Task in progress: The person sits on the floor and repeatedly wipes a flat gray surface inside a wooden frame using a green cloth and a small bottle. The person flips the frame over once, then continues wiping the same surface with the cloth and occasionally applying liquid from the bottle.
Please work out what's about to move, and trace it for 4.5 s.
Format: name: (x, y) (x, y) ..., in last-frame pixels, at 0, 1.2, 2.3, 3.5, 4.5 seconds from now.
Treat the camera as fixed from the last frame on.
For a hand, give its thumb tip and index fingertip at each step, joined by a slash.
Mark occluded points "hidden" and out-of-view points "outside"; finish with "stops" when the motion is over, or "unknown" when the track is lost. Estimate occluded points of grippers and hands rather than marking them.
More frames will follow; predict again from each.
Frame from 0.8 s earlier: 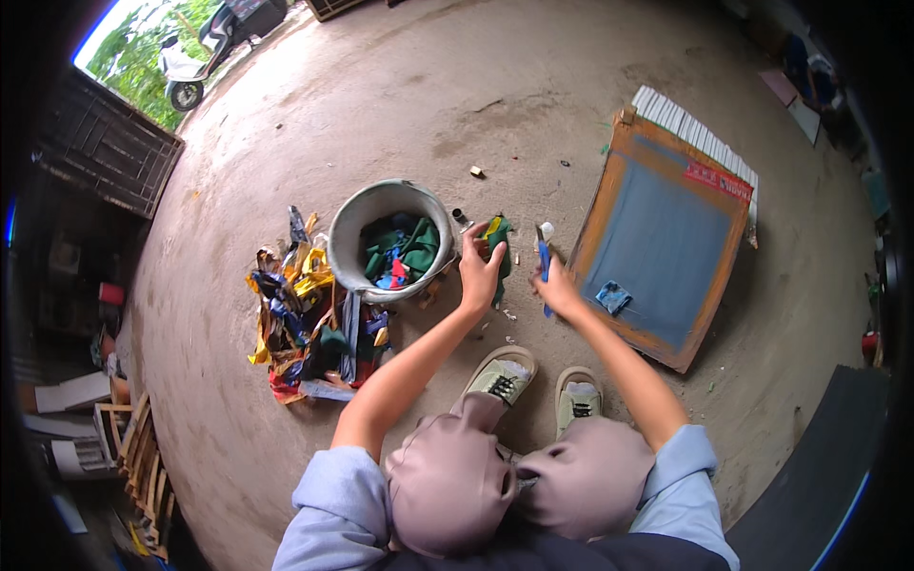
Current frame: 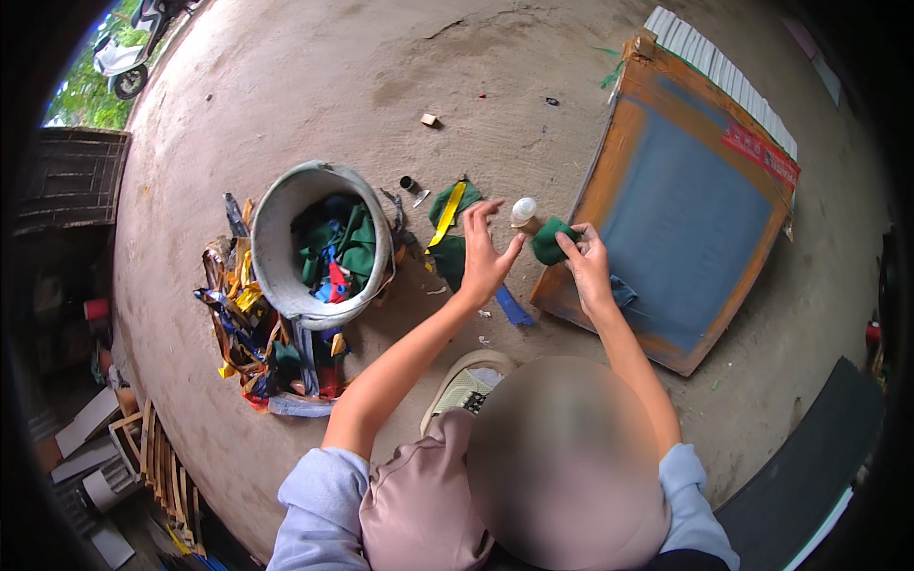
small green wiping cloth: (553, 241) (705, 299) (733, 207) (640, 282) (674, 303)
small bottle with white top: (526, 216) (697, 309) (527, 197) (528, 213) (528, 213)
small blue stained rag: (623, 293) (623, 293) (623, 293) (583, 301) hidden
left hand: (521, 234)/(502, 200) (685, 320)/(678, 276) (544, 203)/(535, 182) (564, 292)/(573, 281) (577, 289)/(591, 240)
right hand: (556, 233)/(560, 233) (706, 307)/(710, 282) (731, 219)/(743, 199) (619, 309)/(637, 283) (644, 323)/(668, 302)

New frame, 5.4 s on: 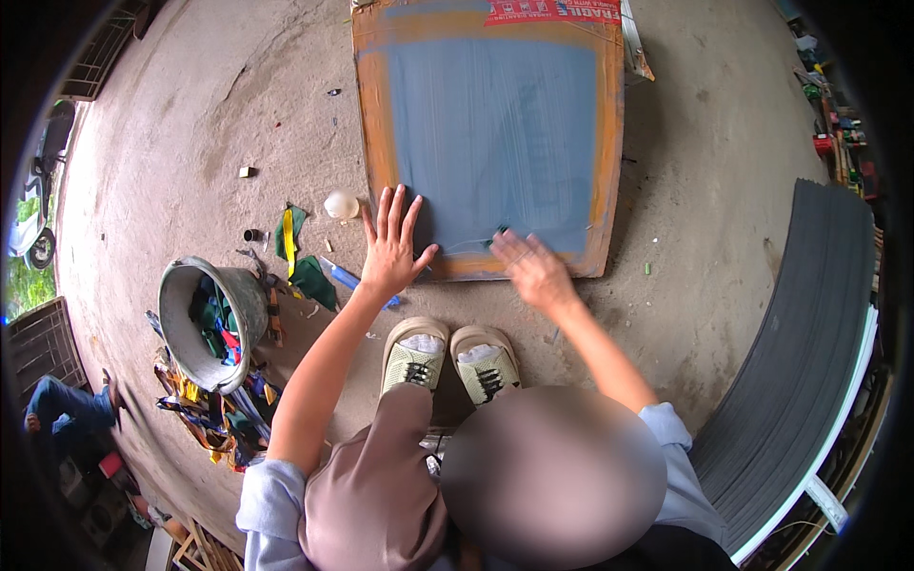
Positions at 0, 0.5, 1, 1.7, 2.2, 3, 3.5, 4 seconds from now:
small green wiping cloth: (500, 238) (536, 225) (557, 213) (516, 189) (511, 162) (497, 37) (492, 85) (517, 230)
right hand: (523, 249)/(515, 219) (542, 252)/(537, 222) (557, 214)/(561, 203) (520, 202)/(513, 200) (520, 163)/(517, 155) (502, 58)/(499, 55) (503, 94)/(499, 89) (518, 228)/(511, 224)

